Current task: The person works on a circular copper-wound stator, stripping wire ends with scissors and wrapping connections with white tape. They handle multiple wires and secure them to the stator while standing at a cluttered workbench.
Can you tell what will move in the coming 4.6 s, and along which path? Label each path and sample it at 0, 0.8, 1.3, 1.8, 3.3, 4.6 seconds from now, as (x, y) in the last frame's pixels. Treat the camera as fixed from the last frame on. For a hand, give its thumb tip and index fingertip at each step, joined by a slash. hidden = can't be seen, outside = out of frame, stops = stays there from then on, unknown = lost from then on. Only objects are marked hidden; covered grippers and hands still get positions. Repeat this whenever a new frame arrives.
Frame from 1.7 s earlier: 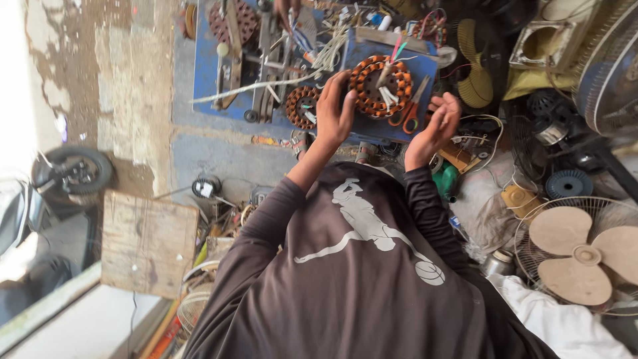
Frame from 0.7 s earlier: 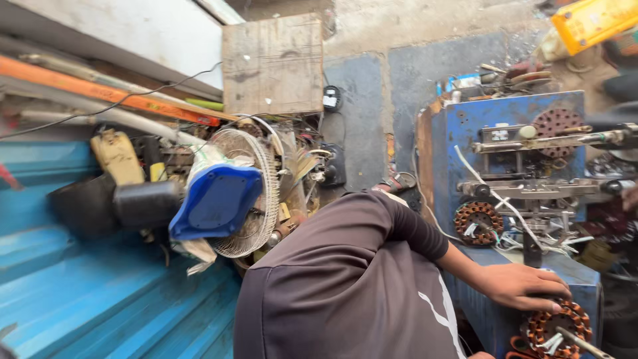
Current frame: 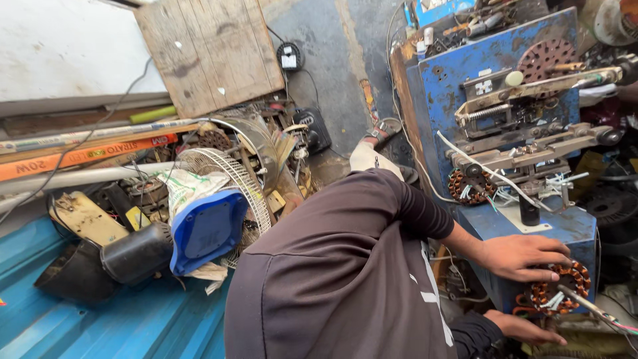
left hand: (559, 281)/(576, 267) (584, 290)/(597, 278) (588, 263)/(601, 249) (585, 243)/(594, 233) (509, 334)/(539, 332) (521, 194)/(532, 193)
right hand: (586, 348)/(571, 319) outside/(578, 326) (580, 339)/(575, 315) (572, 320)/(564, 297) outside/(582, 351) (572, 342)/(567, 326)

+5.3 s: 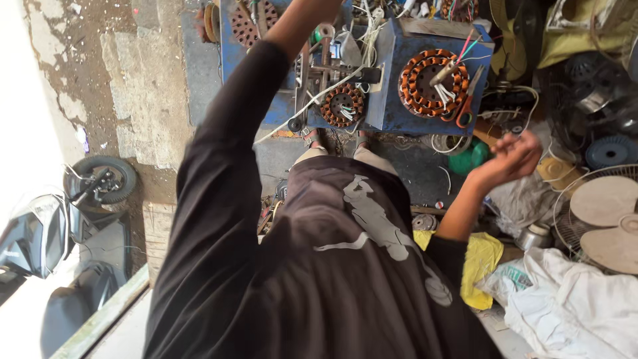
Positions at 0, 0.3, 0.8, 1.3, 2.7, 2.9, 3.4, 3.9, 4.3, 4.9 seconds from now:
white thread spool: (324, 32) (323, 30) (322, 27) (321, 24) (363, 129) (362, 129) (381, 129) (410, 137) (475, 151) (440, 144)
green paper spool label: (317, 36) (317, 34) (317, 31) (317, 28) (363, 129) (361, 128) (361, 130) (391, 135) (411, 151) hidden
right hand: (536, 145)/(525, 138) (514, 218)/(503, 211) (495, 216)/(490, 210) (503, 216)/(495, 209) (374, 145)/(373, 127) (376, 144)/(375, 129) (399, 138)/(393, 128) (425, 147)/(421, 137) (478, 161)/(482, 150) (434, 158)/(443, 142)

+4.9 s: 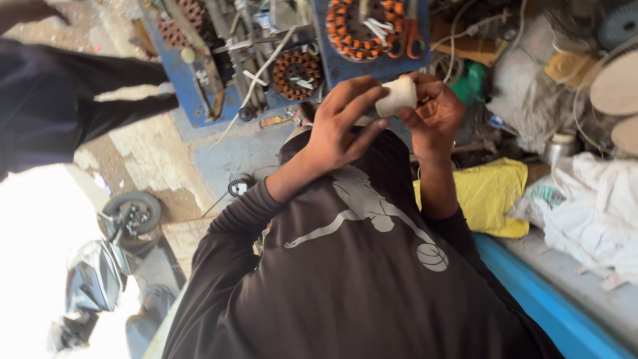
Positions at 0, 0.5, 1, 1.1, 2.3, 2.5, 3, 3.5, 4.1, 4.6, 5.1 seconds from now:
white thread spool: (397, 97) (355, 99) (340, 99) (331, 98) (336, 94) (335, 94) (335, 100) (333, 112) (357, 106) (377, 59) (407, 49)
left hand: (381, 120)/(378, 91) (346, 112)/(342, 102) (330, 117)/(322, 98) (319, 110)/(313, 99) (318, 113)/(306, 109) (323, 109)/(309, 103) (317, 113)/(317, 103) (288, 104)/(286, 95) (285, 100)/(279, 91) (327, 162)/(321, 157) (306, 143)/(299, 142)
right hand: (406, 112)/(413, 90) (361, 116)/(371, 92) (351, 115)/(358, 91) (344, 114)/(349, 89) (334, 118)/(353, 98) (332, 120)/(351, 100) (334, 125)/(351, 105) (335, 133)/(350, 113) (370, 128)/(371, 96) (380, 84)/(395, 66) (402, 75)/(419, 63)

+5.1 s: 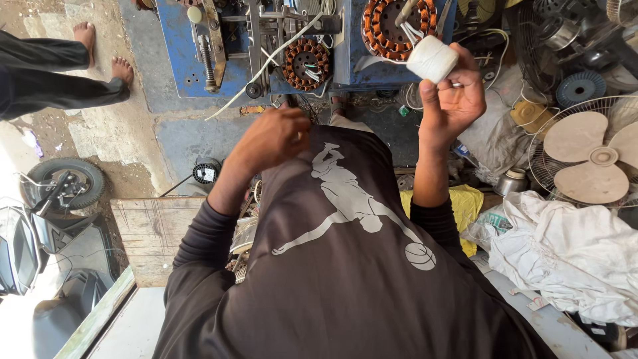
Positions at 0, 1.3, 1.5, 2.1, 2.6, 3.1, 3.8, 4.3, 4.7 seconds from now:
white thread spool: (433, 60) (294, 74) (280, 71) (364, 114) (359, 112) (315, 93) (295, 76) (293, 74) (293, 71)
left hand: (310, 134)/(303, 131) (300, 77)/(274, 48) (268, 62)/(274, 56) (380, 108)/(377, 99) (370, 104)/(367, 102) (326, 92)/(329, 82) (313, 75)/(308, 71) (311, 71)/(308, 73) (308, 71)/(306, 71)
right hand: (423, 84)/(439, 76) (351, 129)/(354, 128) (382, 115)/(385, 118) (455, 66)/(463, 69) (447, 54)/(451, 60) (435, 54)/(436, 63) (415, 59)/(417, 69) (416, 49)/(416, 59) (428, 35)/(432, 41)

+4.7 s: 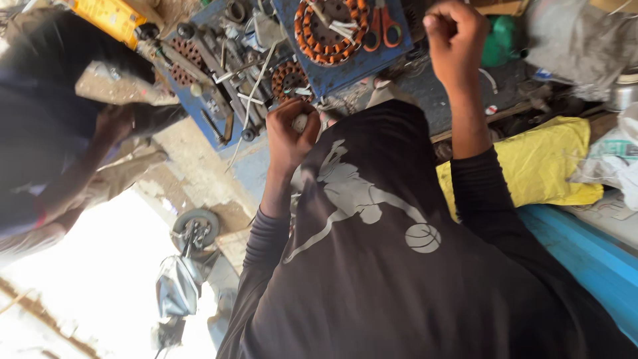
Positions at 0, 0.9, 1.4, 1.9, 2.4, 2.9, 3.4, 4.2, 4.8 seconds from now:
white thread spool: (300, 122) (280, 135) (271, 115) (272, 163) (283, 217) (263, 264) (224, 274) (226, 292) (236, 266)
orange-handled scissors: (381, 22) (416, 14) (412, 62) (336, 136) (314, 188) (266, 188) (255, 243) (221, 298) (203, 276)
left hand: (312, 116)/(311, 115) (266, 115)/(281, 113) (236, 117)/(265, 97) (241, 188)/(259, 153) (259, 242)/(267, 213) (239, 292)/(250, 261) (195, 300)/(214, 265) (237, 280)/(220, 278) (245, 250)/(233, 253)
right hand: (420, 16)/(428, 18) (427, 28)/(426, 14) (420, 67)/(409, 72) (354, 147)/(340, 167) (352, 188)/(339, 189) (311, 154)/(307, 153) (307, 214)/(307, 225) (281, 280)/(267, 277) (272, 235)/(279, 247)

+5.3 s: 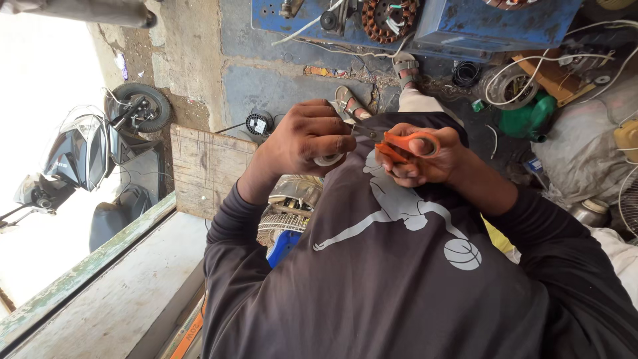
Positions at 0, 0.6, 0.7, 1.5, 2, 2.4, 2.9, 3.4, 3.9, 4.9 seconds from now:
white thread spool: (327, 158) (327, 160) (327, 161) (324, 106) (355, 73) (354, 73) (327, 82) (350, 46) (354, 20) outside
orange-handled scissors: (389, 143) (391, 146) (391, 156) (530, 40) (513, 21) (503, 6) stops
short piece of white thread: hidden hidden hidden hidden hidden (358, 44) (365, 79) (423, 114) (407, 122) (435, 90)
left hand: (348, 152)/(349, 145) (346, 156)/(354, 149) (346, 156)/(355, 148) (350, 110)/(338, 96) (352, 66)/(353, 45) (337, 68)/(348, 42) (331, 82)/(330, 60) (360, 49)/(346, 22) (367, 20)/(344, 5) (422, 79)/(418, 75)
right hand: (421, 145)/(393, 162) (421, 152)/(392, 164) (414, 162)/(390, 171) (507, 51)/(526, 48) (505, 34)/(531, 30) (422, 64)/(426, 44) (377, 87)/(379, 87) (427, 120)/(423, 123) (412, 123)/(408, 126) (456, 98)/(450, 106)

